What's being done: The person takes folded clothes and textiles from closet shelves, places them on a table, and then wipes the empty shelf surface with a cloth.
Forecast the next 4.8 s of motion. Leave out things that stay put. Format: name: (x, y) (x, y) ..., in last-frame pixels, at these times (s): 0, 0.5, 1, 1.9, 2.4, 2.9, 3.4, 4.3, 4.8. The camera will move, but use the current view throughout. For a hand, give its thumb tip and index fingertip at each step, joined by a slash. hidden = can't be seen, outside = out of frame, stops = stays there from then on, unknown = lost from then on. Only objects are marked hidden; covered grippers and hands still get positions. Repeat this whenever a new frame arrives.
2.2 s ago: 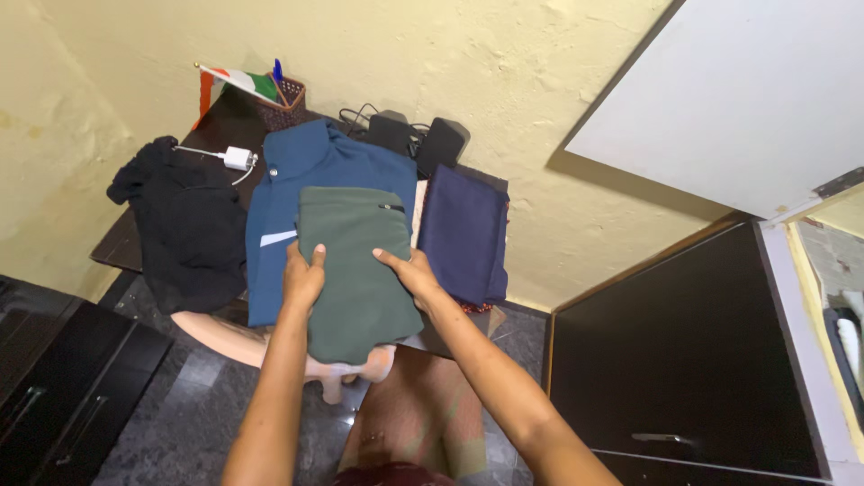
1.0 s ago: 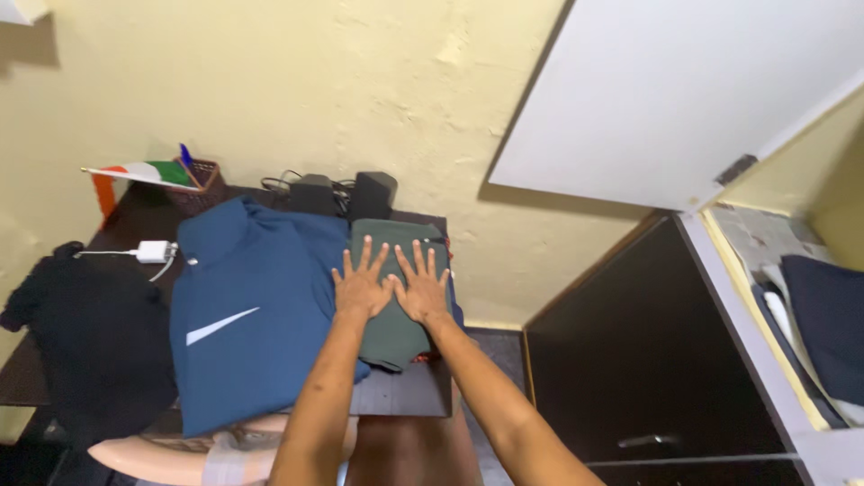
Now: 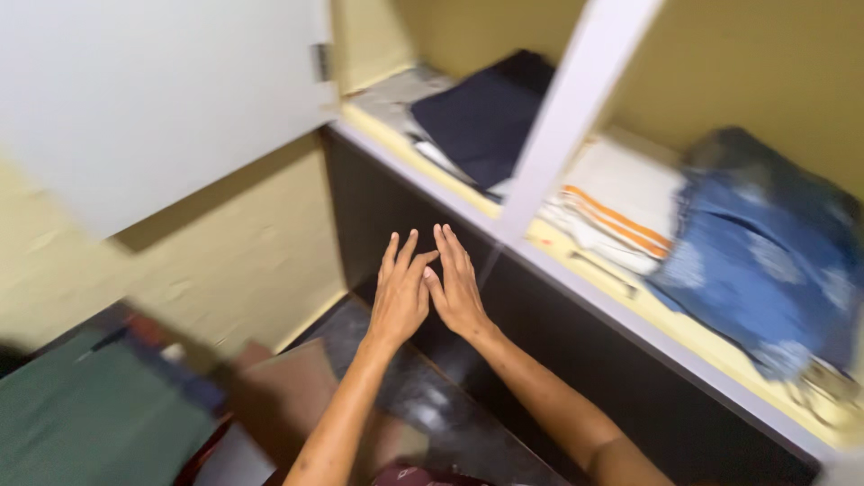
blue cloth with white patterns: (763, 250) (763, 250) (742, 246) (733, 230) (691, 248) (698, 250) (663, 251) (289, 357) (72, 445)
left hand: (425, 275)/(434, 251) (616, 284)/(637, 253) (731, 252)/(723, 213) (690, 193)/(669, 206) (664, 220)/(646, 220) (663, 221)/(662, 236) (608, 225)/(614, 231) (217, 376)/(259, 347) outside/(32, 460)
right hand: (427, 272)/(441, 229) (659, 266)/(705, 237) (782, 276)/(804, 281) (779, 258)/(751, 250) (740, 252)/(790, 266) (758, 248)/(723, 248) (723, 257)/(694, 247) (366, 290)/(349, 293) (118, 359)/(115, 365)

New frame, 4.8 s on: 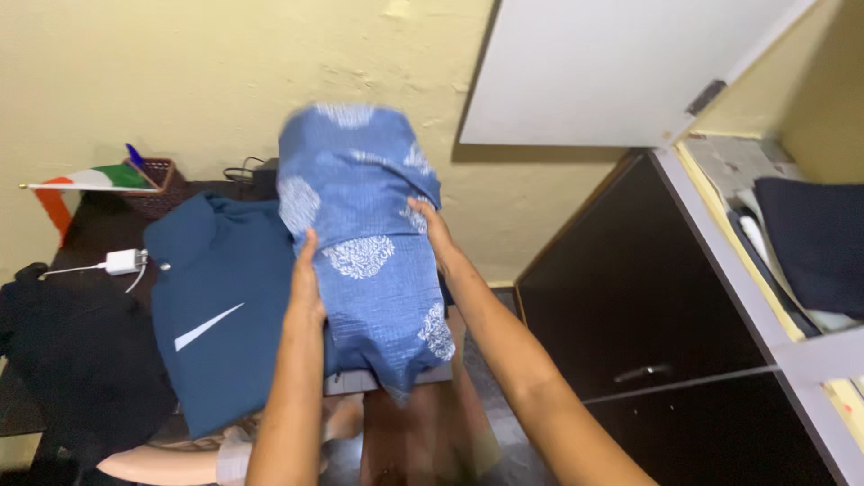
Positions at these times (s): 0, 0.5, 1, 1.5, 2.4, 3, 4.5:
blue cloth with white patterns: (369, 232) (362, 229) (242, 213) stops
left hand: (311, 228)/(337, 225) (334, 222)/(289, 194) (436, 213)/(437, 187) (730, 342)/(757, 312) outside outside (799, 349)/(811, 369)
right hand: (412, 200)/(399, 203) (404, 210)/(422, 180) (462, 224)/(468, 189) (734, 348)/(759, 322) outside outside outside

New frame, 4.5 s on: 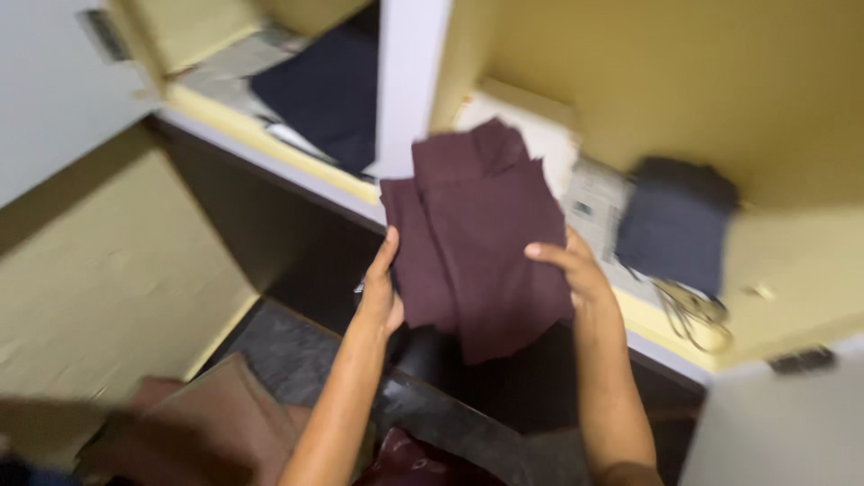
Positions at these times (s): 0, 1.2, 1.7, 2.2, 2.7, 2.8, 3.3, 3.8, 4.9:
folded maroon garment: (475, 240) outside outside outside hidden hidden hidden hidden hidden
folded white cloth with orange border: (529, 127) (529, 127) (529, 127) (529, 127) (529, 127) (529, 127) (529, 127) (496, 154) (500, 153)
left hand: (379, 225)/(419, 214) outside outside outside (250, 360)/(261, 351) (317, 330)/(327, 322) (458, 263)/(450, 237) (462, 269)/(452, 229) (466, 268)/(448, 230)
right hand: (533, 251)/(532, 209) outside outside outside (274, 355)/(267, 340) (330, 327)/(326, 314) (478, 226)/(483, 194) (479, 189)/(487, 153) (496, 184)/(496, 157)

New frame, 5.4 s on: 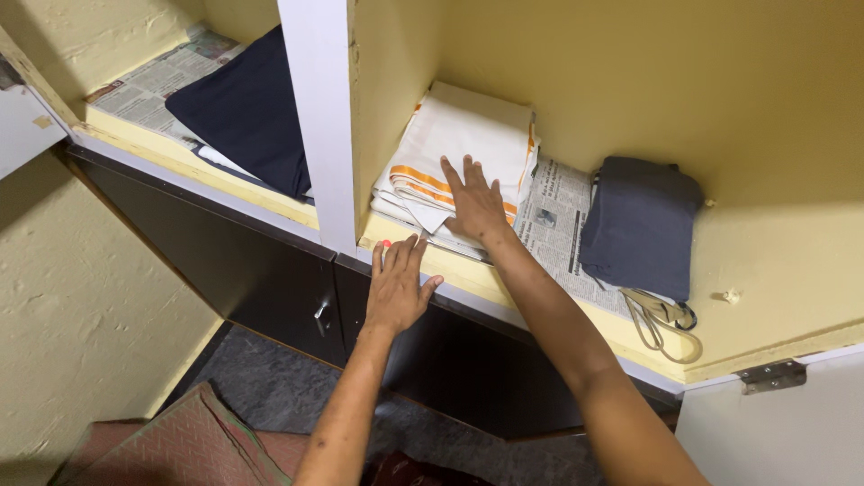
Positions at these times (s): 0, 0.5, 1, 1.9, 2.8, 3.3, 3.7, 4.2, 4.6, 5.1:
folded white cloth with orange border: (462, 159) (459, 152) (477, 173) (461, 174) (465, 178) (479, 181) (492, 177) (486, 172) (501, 176) (484, 170)
left hand: (441, 277)/(420, 238) (441, 275)/(420, 234) (425, 254)/(407, 227) (431, 213)/(386, 192) (420, 210)/(384, 180) (444, 200)/(410, 177) (496, 184)/(496, 156) (464, 182)/(423, 158) (476, 184)/(481, 162) (457, 181)/(392, 165)
right hand: (452, 224)/(444, 156) (477, 169)/(479, 127) (473, 270)/(468, 203) (475, 80)/(494, 39) (419, 121)/(419, 96) (469, 164)/(487, 140) (503, 161)/(527, 146) (489, 159)/(499, 141) (506, 158)/(514, 140) (467, 159)/(488, 116)

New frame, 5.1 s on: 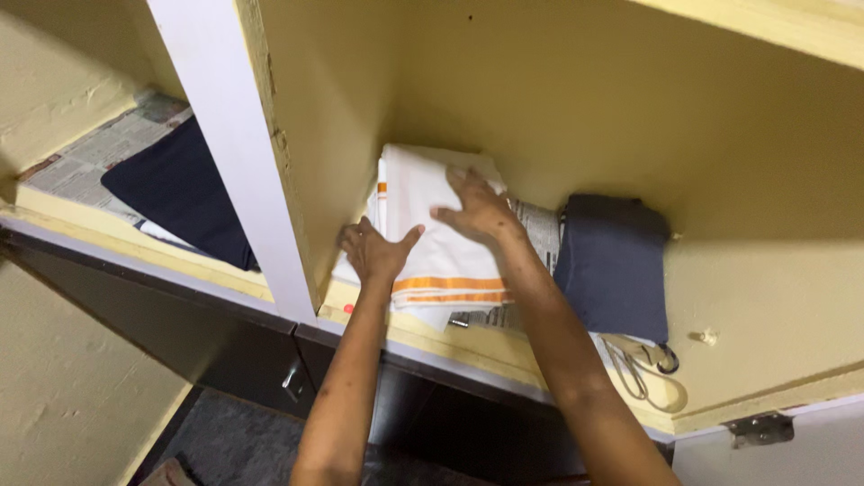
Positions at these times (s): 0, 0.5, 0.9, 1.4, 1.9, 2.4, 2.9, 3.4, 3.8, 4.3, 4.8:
folded white cloth with orange border: (443, 227) (450, 227) (449, 222) (449, 225) (448, 227) (446, 226) (443, 225) (447, 217) (451, 228) (456, 206) (435, 247)
left hand: (423, 232)/(359, 218) (442, 257)/(387, 216) (459, 285)/(426, 241) (387, 282)/(378, 284) (384, 291)/(369, 275) (401, 256)/(405, 248) (394, 274)/(368, 268) (396, 270)/(376, 258) (419, 227)/(409, 223) (387, 249)/(367, 238) (366, 233)/(390, 239)
right hand: (430, 211)/(449, 168) (449, 212)/(467, 186) (453, 209)/(470, 183) (423, 262)/(438, 213) (462, 236)/(465, 258) (418, 283)/(447, 242) (462, 267)/(472, 239) (467, 246)/(477, 236) (420, 298)/(454, 241) (474, 239)/(487, 223) (438, 323)/(444, 283)

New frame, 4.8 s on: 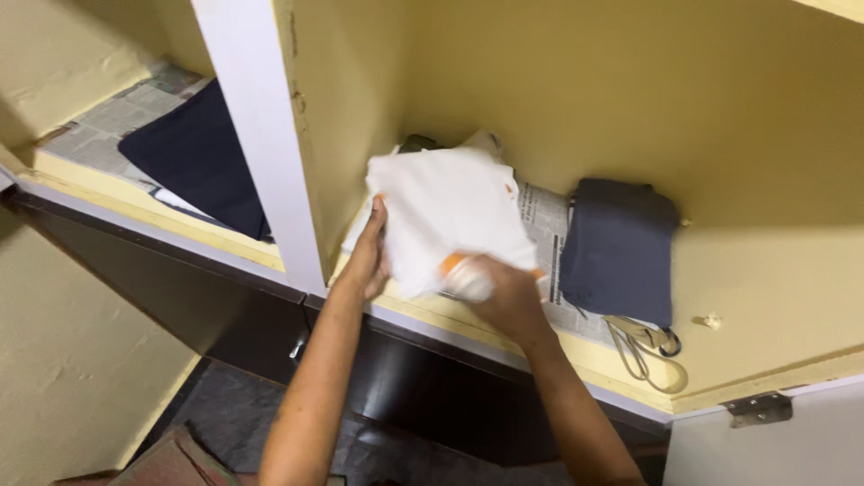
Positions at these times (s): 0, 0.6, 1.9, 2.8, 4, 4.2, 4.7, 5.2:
folded white cloth with orange border: (448, 219) (441, 246) (491, 212) (455, 213) (455, 214) (456, 213) (443, 267) (545, 189)
left hand: (380, 204)/(402, 212) (414, 239)/(393, 211) (481, 201)/(479, 154) (404, 214)/(385, 184) (401, 227)/(380, 199) (398, 236)/(376, 210) (324, 288)/(381, 272) (467, 309)/(447, 244)
right hand: (451, 291)/(457, 253) (436, 224)/(453, 186) (493, 197)/(529, 166) (486, 180)/(515, 170) (482, 204)/(492, 183) (488, 211)/(500, 178) (482, 262)/(486, 214) (569, 187)/(603, 144)

